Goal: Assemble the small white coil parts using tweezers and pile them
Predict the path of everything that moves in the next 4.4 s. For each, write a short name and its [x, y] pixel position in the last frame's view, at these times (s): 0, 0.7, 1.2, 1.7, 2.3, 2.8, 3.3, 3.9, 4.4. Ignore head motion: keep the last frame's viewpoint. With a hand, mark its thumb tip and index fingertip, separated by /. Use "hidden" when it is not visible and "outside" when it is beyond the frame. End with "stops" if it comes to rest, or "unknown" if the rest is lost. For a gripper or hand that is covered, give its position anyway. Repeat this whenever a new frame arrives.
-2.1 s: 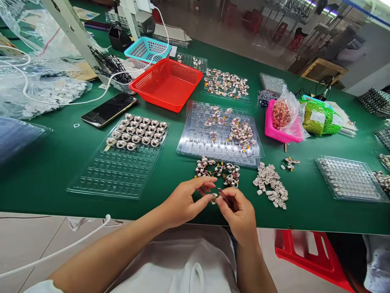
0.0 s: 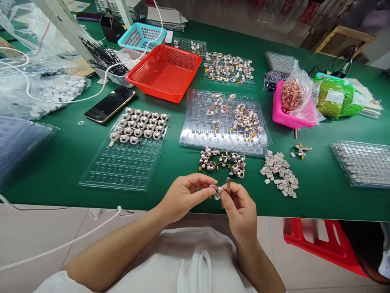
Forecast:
metal tweezers: [229, 186] [229, 196] [228, 198] [223, 193] hidden hidden hidden hidden hidden
small white coil part with yellow tab: [218, 192] [215, 193] [214, 193] [215, 192] [215, 191] [215, 193] [215, 195] [211, 206] [214, 199]
left hand: [216, 190]/[216, 186] [215, 194]/[218, 190] [216, 195]/[215, 193] [215, 195]/[218, 190] [213, 193]/[219, 189] [215, 194]/[218, 189] [215, 196]/[217, 194] [216, 210]/[211, 199] [216, 193]/[213, 196]
right hand: [222, 192]/[220, 192] [221, 195]/[218, 193] [218, 196]/[214, 190] [217, 196]/[216, 194] [216, 196]/[215, 193] [218, 196]/[216, 194] [218, 200]/[215, 195] [214, 206]/[210, 207] [226, 197]/[216, 194]

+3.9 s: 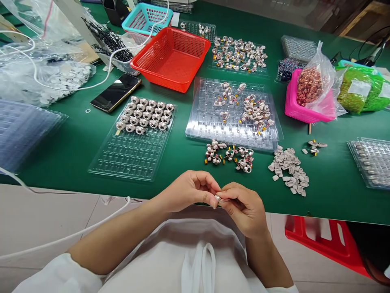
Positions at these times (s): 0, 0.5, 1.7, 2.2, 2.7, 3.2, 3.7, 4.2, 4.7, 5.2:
metal tweezers: hidden hidden hidden [245, 179] [237, 190] [227, 188] [234, 178] [233, 189] [232, 188] [237, 198]
small white coil part with yellow tab: [217, 199] [221, 193] [220, 180] [221, 184] [219, 185] [219, 188] [220, 181] [218, 186] stops
left hand: [223, 205]/[217, 193] [223, 187]/[219, 190] [219, 180]/[223, 173] [221, 182]/[225, 178] [219, 184]/[225, 181] [216, 187]/[223, 184] [222, 180]/[223, 178] [224, 184]/[223, 183] [228, 188]/[228, 184] [227, 192]/[224, 187]
right hand: [220, 200]/[216, 200] [233, 191]/[223, 188] [227, 188]/[220, 184] [228, 183]/[228, 182] [228, 185]/[225, 181] [230, 190]/[224, 188] [226, 182]/[224, 181] [225, 188]/[224, 189] [226, 190]/[226, 192] [226, 194]/[220, 192]

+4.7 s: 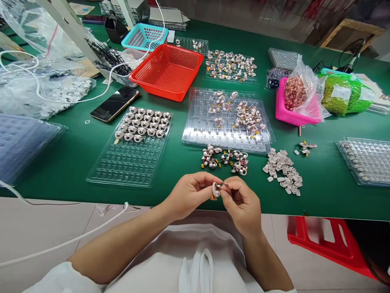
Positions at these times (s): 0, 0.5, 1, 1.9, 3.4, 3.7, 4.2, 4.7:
metal tweezers: [228, 190] [232, 199] [220, 196] [221, 177] [225, 193] [215, 196] [211, 202] [208, 207]
left hand: [223, 189]/[223, 186] [222, 193]/[220, 190] [220, 195]/[215, 193] [212, 189]/[214, 186] [217, 191]/[212, 187] [215, 189]/[213, 185] [213, 184]/[215, 190] [213, 193]/[214, 195]
right hand: [221, 192]/[222, 194] [222, 196]/[215, 194] [220, 201]/[214, 201] [216, 185]/[216, 188] [218, 191]/[213, 191] [222, 195]/[211, 191] [220, 198]/[210, 192] [218, 200]/[208, 196]

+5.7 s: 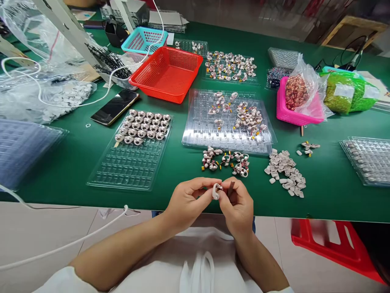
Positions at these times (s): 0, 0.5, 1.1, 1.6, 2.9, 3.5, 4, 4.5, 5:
metal tweezers: [230, 190] [264, 194] [257, 204] [255, 203] [245, 194] [249, 197] [239, 198] [240, 191] [237, 193]
small white coil part with yellow tab: [216, 191] [214, 189] [215, 189] [214, 190] [216, 196] [216, 196] [220, 195] [221, 196] [219, 202]
left hand: [218, 191]/[222, 185] [217, 188]/[218, 185] [215, 188]/[218, 184] [215, 189]/[218, 185] [222, 196]/[223, 196] [221, 198]/[221, 197] [221, 193]/[225, 193] [218, 195]/[228, 188] [217, 198]/[228, 196]
right hand: [218, 192]/[220, 191] [252, 187]/[237, 188] [249, 204]/[243, 196] [247, 203]/[240, 195] [249, 193]/[241, 194] [251, 197]/[242, 197] [219, 199]/[221, 195] [222, 193]/[224, 193] [219, 198]/[224, 198]

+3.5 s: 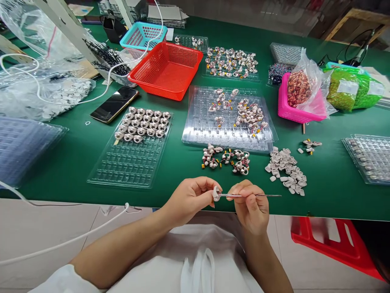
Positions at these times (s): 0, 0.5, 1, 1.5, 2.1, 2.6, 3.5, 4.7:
metal tweezers: [250, 195] [239, 196] [240, 189] [238, 191] [239, 192] [239, 200] [238, 201] [247, 185]
small white coil part with yellow tab: [216, 194] [220, 193] [222, 194] [219, 200] [221, 200] [225, 196] [224, 187] [229, 186]
left hand: [221, 196]/[221, 195] [221, 191]/[225, 191] [218, 193]/[228, 186] [217, 196]/[228, 194] [217, 196]/[230, 194] [218, 199]/[233, 187] [219, 191]/[228, 180] [227, 191]/[233, 179]
right hand: [252, 195]/[243, 195] [219, 197]/[222, 193] [223, 191]/[224, 191] [219, 196]/[224, 196] [221, 194]/[224, 194] [227, 194]/[223, 186] [226, 195]/[226, 195] [232, 186]/[231, 187]

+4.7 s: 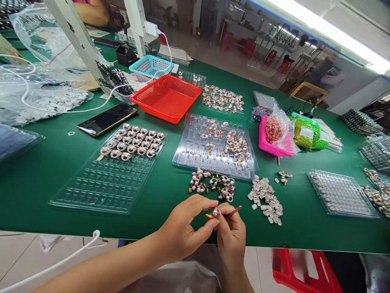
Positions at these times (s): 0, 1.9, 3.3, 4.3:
metal tweezers: [232, 212] [235, 211] [234, 214] [232, 221]
small white coil part with yellow tab: [216, 213] [230, 202] [226, 202] [221, 211]
right hand: [218, 213]/[218, 214] [234, 205]/[229, 201] [231, 208]/[227, 206] [230, 216]/[224, 214]

